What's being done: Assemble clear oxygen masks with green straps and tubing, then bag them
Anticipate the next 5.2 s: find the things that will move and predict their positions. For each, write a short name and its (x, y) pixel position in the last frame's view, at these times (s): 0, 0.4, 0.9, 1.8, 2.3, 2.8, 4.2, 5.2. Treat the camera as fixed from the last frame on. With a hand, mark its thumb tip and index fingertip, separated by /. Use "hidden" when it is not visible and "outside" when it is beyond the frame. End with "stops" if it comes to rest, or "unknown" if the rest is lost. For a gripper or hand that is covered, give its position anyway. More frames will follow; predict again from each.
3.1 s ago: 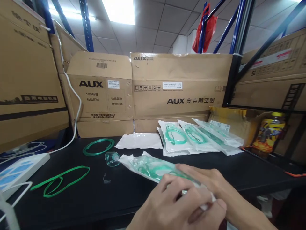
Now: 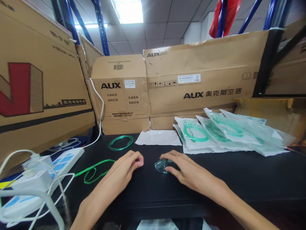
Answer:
clear oxygen mask: (164, 165) (170, 160) (173, 161) (174, 164) (175, 165) (174, 165) (176, 155) (178, 154)
small metal nose clip: hidden hidden hidden (167, 158) (166, 160) (166, 161) (170, 148) (175, 148)
left hand: (141, 160)/(142, 165) (154, 153)/(158, 157) (165, 160)/(167, 161) (168, 161)/(168, 158) (167, 161)/(168, 158) (166, 161)/(168, 158) (167, 147)/(164, 157) (173, 147)/(175, 141)
right hand: (167, 170)/(160, 159) (169, 164)/(167, 155) (169, 161)/(165, 157) (170, 159)/(168, 162) (170, 160)/(168, 162) (170, 161)/(168, 162) (172, 155)/(171, 145) (178, 151)/(176, 142)

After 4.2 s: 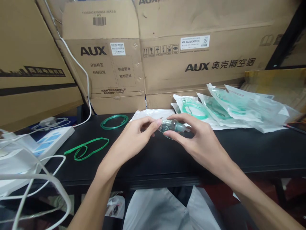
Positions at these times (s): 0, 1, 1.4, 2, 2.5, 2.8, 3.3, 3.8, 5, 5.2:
small metal nose clip: (165, 122) (171, 120) (173, 120) (172, 120) (172, 120) (173, 122) (174, 122) (174, 123) (175, 128) (176, 130)
left hand: (162, 123)/(158, 134) (169, 122)/(172, 116) (172, 123)/(176, 117) (176, 128)/(177, 117) (171, 125)/(173, 113) (173, 126)/(173, 116) (176, 128)/(172, 125) (174, 125)/(172, 125) (177, 131)/(173, 129) (176, 132)/(172, 133)
right hand: (168, 132)/(167, 121) (174, 126)/(173, 116) (174, 127)/(175, 119) (173, 125)/(171, 127) (177, 124)/(176, 119) (176, 126)/(177, 121) (178, 125)/(177, 123) (177, 126)/(175, 124) (177, 133)/(177, 127) (178, 133)/(178, 129)

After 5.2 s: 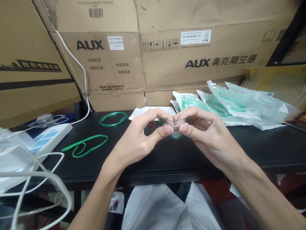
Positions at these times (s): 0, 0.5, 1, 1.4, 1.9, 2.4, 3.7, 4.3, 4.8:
clear oxygen mask: (175, 127) (174, 128) (168, 129) (169, 132) (167, 131) (168, 132) (174, 123) (175, 135) (169, 142)
small metal nose clip: (175, 127) (174, 128) (169, 125) (170, 126) (169, 124) (170, 127) (169, 117) (168, 131) (161, 142)
green elastic strap: (85, 146) (85, 146) (85, 146) (85, 146) (85, 146) (85, 146) (67, 148) (147, 137) (146, 137)
left hand: (176, 128)/(172, 129) (175, 130)/(171, 131) (170, 126)/(165, 129) (171, 126)/(164, 131) (170, 125)/(165, 130) (174, 129)/(168, 134) (122, 130)/(118, 135) (134, 133)/(138, 135) (142, 142)/(136, 146)
right hand: (177, 129)/(177, 125) (175, 130)/(176, 126) (171, 127)/(170, 127) (178, 123)/(172, 129) (174, 122)/(169, 131) (171, 128)/(170, 128) (168, 127)/(167, 120) (170, 139)/(168, 130) (173, 144)/(168, 133)

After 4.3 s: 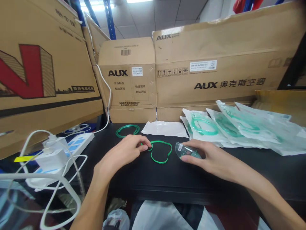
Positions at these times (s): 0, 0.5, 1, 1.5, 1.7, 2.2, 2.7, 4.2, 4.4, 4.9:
clear oxygen mask: (186, 151) (181, 158) (182, 145) (181, 142) (180, 142) (179, 144) (178, 143) (184, 151) (183, 148) (182, 145)
small metal nose clip: (180, 148) (173, 157) (176, 140) hidden hidden hidden hidden hidden hidden (176, 140)
green elastic strap: (160, 151) (159, 151) (167, 156) (168, 156) (169, 156) (169, 158) (172, 157) (182, 150) (181, 148) (164, 145)
left hand: (148, 146)/(151, 148) (155, 155)/(149, 158) (166, 149)/(165, 150) (172, 147)/(172, 148) (172, 147)/(173, 148) (177, 146)/(176, 153) (178, 142)/(179, 150) (178, 147)/(175, 157) (179, 144)/(176, 155) (153, 136)/(150, 140)
right hand: (182, 155)/(180, 146) (184, 161)/(179, 149) (184, 148)/(184, 142) (183, 146)/(184, 141) (182, 146)/(183, 141) (180, 148)/(182, 141) (180, 145)/(178, 145) (194, 132)/(195, 134) (187, 139)/(187, 132) (182, 149)/(178, 138)

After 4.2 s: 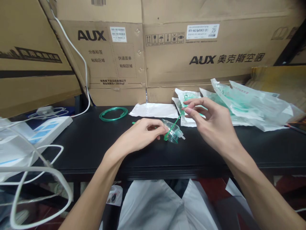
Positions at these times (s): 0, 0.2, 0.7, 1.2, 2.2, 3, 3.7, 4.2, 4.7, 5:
clear oxygen mask: (173, 132) (173, 128) (171, 125) (171, 126) (170, 121) (176, 124) (178, 125) (181, 124) (182, 132) (184, 136)
green elastic strap: (171, 129) (169, 127) (151, 126) (152, 125) (156, 127) (163, 124) (166, 123) (171, 119) (171, 132) (170, 136)
left hand: (167, 128)/(164, 138) (168, 124)/(164, 136) (139, 117)/(136, 122) (140, 130)/(140, 132) (160, 113)/(156, 115) (170, 117)/(167, 116) (173, 120)/(170, 117) (172, 125)/(170, 123) (171, 123)/(177, 122) (175, 124)/(177, 127)
right hand: (185, 110)/(186, 112) (177, 118)/(178, 111) (171, 129)/(168, 119) (171, 133)/(168, 121) (173, 129)/(171, 116) (179, 111)/(171, 114) (177, 117)/(176, 115) (180, 115)/(180, 118) (179, 121)/(179, 124) (180, 120)/(181, 122)

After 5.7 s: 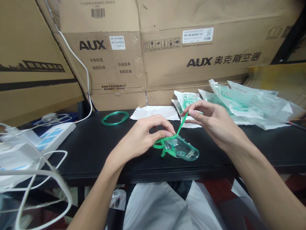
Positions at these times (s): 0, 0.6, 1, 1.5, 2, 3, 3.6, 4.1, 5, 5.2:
clear oxygen mask: (182, 148) (181, 146) (177, 144) (181, 145) (182, 127) (184, 106) (180, 134) (181, 130) (206, 101) (194, 116)
green elastic strap: (171, 139) (174, 147) (177, 149) (178, 156) (180, 142) (171, 128) (163, 144) (162, 144) (163, 123) (156, 133)
coiled green tubing: (115, 118) (115, 118) (115, 118) (115, 118) (115, 118) (115, 118) (115, 118) (116, 116) (130, 143) (124, 144)
left hand: (174, 133)/(173, 136) (176, 135)/(177, 132) (175, 132)/(177, 133) (180, 146)/(182, 148) (179, 145)/(170, 134) (161, 128)/(158, 132) (140, 132)/(137, 134) (117, 124)/(118, 122) (131, 130)/(136, 140) (117, 139)/(120, 144)
right hand: (187, 111)/(190, 114) (181, 116)/(181, 119) (178, 121)/(172, 116) (181, 147)/(170, 141) (181, 133)/(173, 121) (190, 118)/(190, 103) (181, 139)/(173, 128) (182, 135)/(176, 125) (205, 112)/(201, 100) (199, 118)/(193, 109)

